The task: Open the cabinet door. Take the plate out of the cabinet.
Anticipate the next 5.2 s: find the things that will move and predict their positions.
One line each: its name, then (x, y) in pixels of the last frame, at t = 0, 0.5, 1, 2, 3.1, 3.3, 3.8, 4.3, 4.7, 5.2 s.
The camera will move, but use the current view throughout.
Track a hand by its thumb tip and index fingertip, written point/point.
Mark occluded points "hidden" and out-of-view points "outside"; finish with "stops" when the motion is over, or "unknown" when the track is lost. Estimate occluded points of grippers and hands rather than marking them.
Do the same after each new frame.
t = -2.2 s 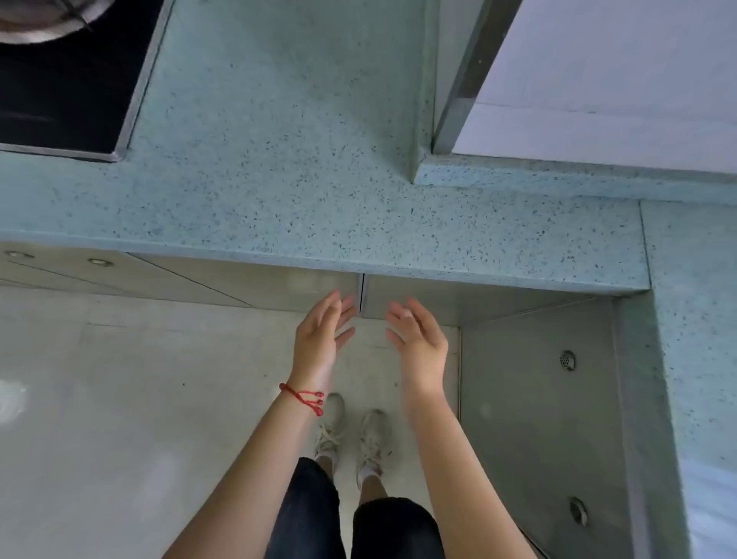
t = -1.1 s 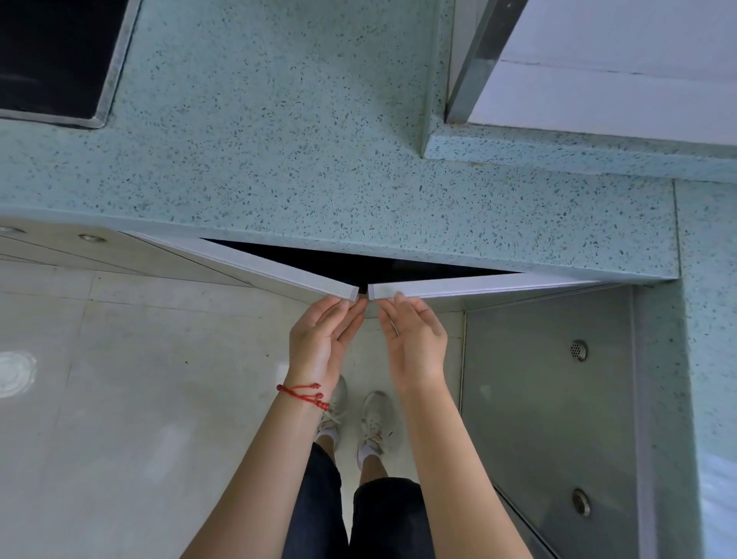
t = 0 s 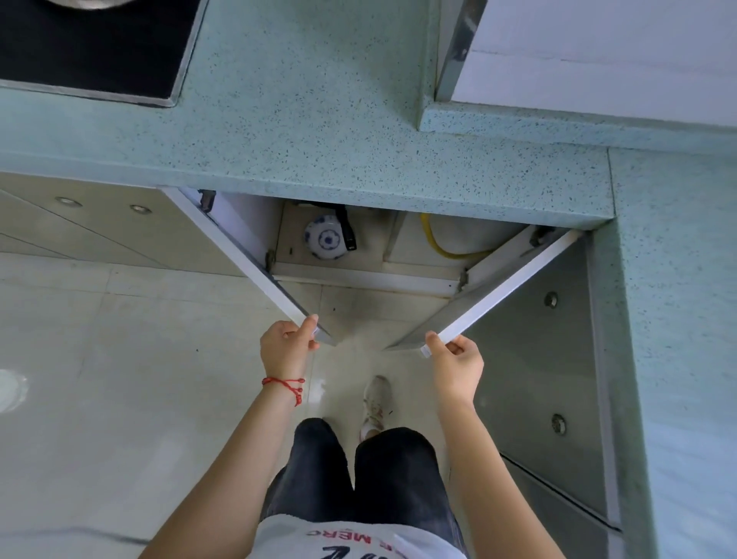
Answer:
cabinet door with silver frame: (251, 271) (244, 283) (247, 283) (236, 286) (169, 297) stops
cabinet door with silver frame: (478, 302) (486, 315) (501, 325) (516, 323) (538, 343) stops
left hand: (313, 313)/(312, 335) (279, 342)/(271, 365) (261, 356)/(253, 377) (183, 392)/(186, 409) (297, 351)/(289, 331) (304, 326)/(297, 311) (313, 285)/(307, 271) (324, 271)/(316, 260) (325, 264)/(316, 253) (308, 254)/(302, 249)
right hand: (431, 332)/(441, 342) (461, 365)/(470, 367) (502, 402)/(509, 394) (509, 453)/(515, 447) (357, 345)/(365, 323) (351, 322)/(359, 304) (342, 284)/(349, 270) (340, 274)/(345, 265) (346, 264)/(350, 255) (350, 254)/(353, 249)

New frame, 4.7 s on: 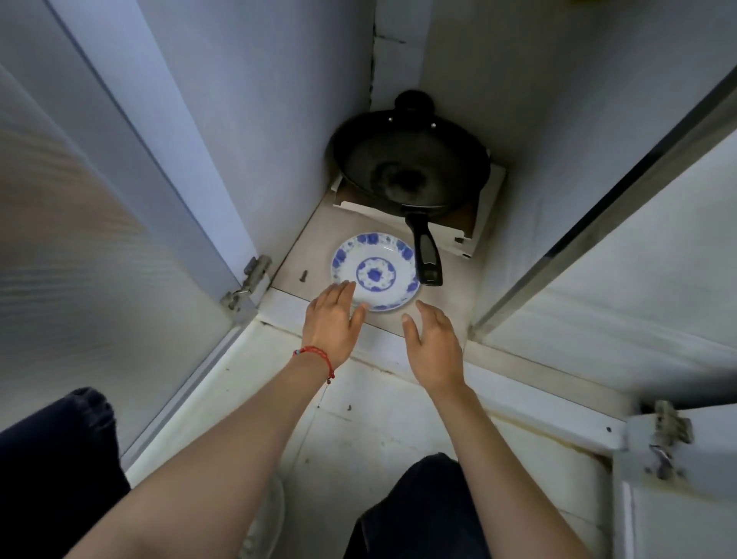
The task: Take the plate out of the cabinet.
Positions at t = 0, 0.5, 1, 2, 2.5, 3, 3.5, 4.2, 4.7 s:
blue and white floral plate: (375, 272) (375, 272) (375, 274) (350, 293) (326, 288) (357, 236) (383, 202) (421, 245) (446, 275)
left hand: (361, 303)/(349, 279) (332, 280)/(324, 270) (337, 274)/(341, 268) (305, 304)/(302, 285) (266, 296)/(255, 270) (276, 246)/(273, 209) (287, 209)/(284, 166) (316, 258)/(313, 212) unknown
right hand: (408, 315)/(419, 300) (414, 303)/(420, 296) (409, 288)/(412, 284) (390, 306)/(396, 294) (373, 306)/(382, 287) (424, 266)/(439, 237) (470, 243)/(482, 213) (541, 271)/(549, 241) unknown

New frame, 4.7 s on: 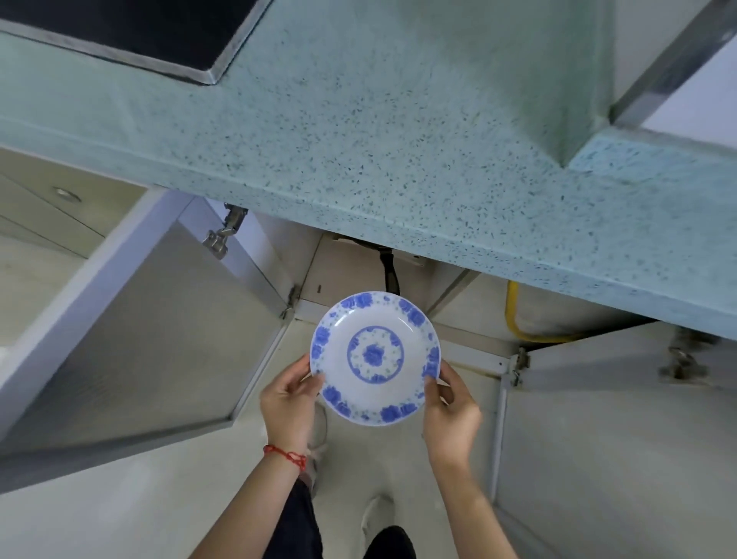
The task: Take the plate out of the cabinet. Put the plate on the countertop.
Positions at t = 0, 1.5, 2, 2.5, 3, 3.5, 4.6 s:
blue and white floral plate: (375, 357) outside outside outside hidden outside outside
left hand: (323, 375)/(315, 348) outside outside unknown
right hand: (430, 374)/(432, 356) (24, 326)/outside outside outside outside outside outside

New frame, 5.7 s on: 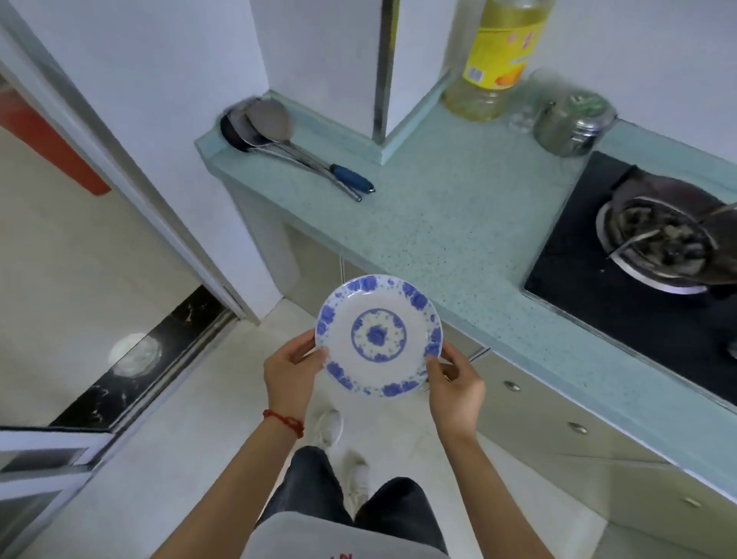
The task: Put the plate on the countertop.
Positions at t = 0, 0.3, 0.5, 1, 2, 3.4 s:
blue and white floral plate: (379, 335) (414, 304) (417, 286) (447, 249) (469, 206) (473, 194)
left hand: (326, 350)/(322, 329) (363, 303)/(368, 278) (369, 282)/(380, 261) (401, 242)/(404, 227) (430, 203)/(429, 191) (437, 189)/(432, 182)
right hand: (433, 356)/(429, 341) (459, 336)/(464, 320) (458, 321)/(467, 309) (485, 280)/(493, 270) (504, 227)/(509, 219) (503, 215)/(505, 213)

